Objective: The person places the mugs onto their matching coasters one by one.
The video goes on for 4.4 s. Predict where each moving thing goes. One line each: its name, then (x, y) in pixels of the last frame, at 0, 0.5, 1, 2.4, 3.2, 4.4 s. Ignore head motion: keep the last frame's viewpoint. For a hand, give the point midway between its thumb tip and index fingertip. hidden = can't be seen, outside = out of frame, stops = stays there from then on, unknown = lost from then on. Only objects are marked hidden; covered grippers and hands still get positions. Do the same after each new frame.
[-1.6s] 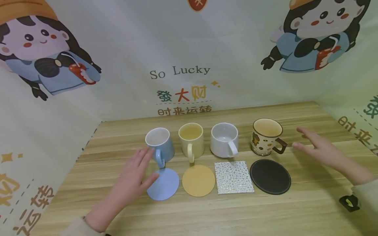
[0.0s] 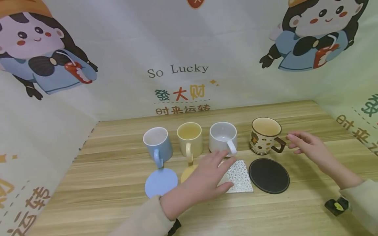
left hand: (227, 166) (243, 175) (253, 183) unknown
right hand: (277, 134) (275, 135) (273, 137) (265, 142) (266, 142) (269, 142)

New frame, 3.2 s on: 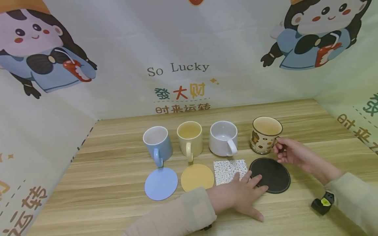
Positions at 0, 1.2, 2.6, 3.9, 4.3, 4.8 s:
cream bear mug with brown handle: (266, 135) (266, 137) (274, 144) (277, 158) (276, 159) (275, 160)
right hand: (267, 142) (270, 141) (282, 150) (288, 163) stops

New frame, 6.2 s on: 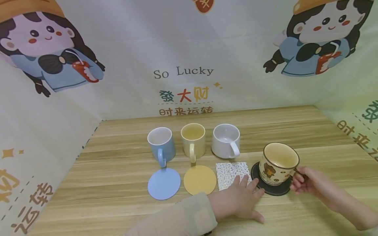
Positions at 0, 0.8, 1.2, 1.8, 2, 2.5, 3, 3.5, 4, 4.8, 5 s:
right hand: (286, 170) (290, 159) (287, 142) (255, 143) (242, 151) (232, 154) (230, 151) (226, 150) (221, 149) (222, 147) (222, 146)

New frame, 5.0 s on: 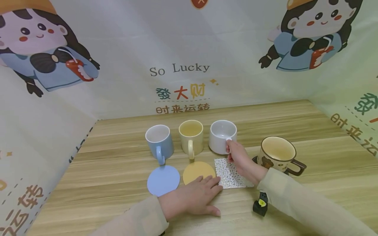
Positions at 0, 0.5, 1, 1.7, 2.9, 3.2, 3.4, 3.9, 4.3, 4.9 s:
white mug: (223, 137) (224, 137) (222, 138) (224, 142) (230, 153) (232, 156) (232, 156) (232, 158) stops
right hand: (220, 143) (222, 142) (220, 143) (225, 147) (233, 159) (235, 161) (236, 162) (236, 165) (235, 168) (234, 169)

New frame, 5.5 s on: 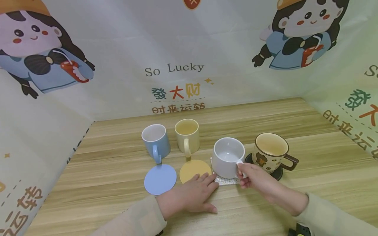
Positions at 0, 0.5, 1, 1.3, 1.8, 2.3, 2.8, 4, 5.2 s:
left hand: (212, 191) (212, 191) (211, 190) (203, 180) (181, 152) (183, 144) (186, 144) (186, 142) (183, 139)
right hand: (230, 166) (229, 168) (233, 168) (238, 167) (219, 180) (203, 195) stops

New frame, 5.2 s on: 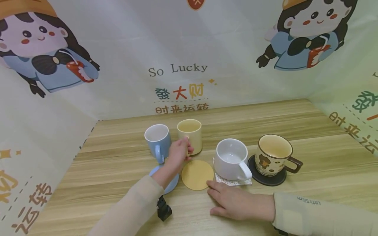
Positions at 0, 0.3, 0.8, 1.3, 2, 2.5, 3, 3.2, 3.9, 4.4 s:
pale yellow mug: (190, 136) (192, 138) (191, 143) (193, 149) (194, 155) (195, 157) (196, 158) (197, 158) (197, 160) (197, 162)
left hand: (185, 139) (186, 143) (184, 148) (184, 156) (184, 160) (185, 162) (187, 163) (189, 165) (192, 170) (192, 173)

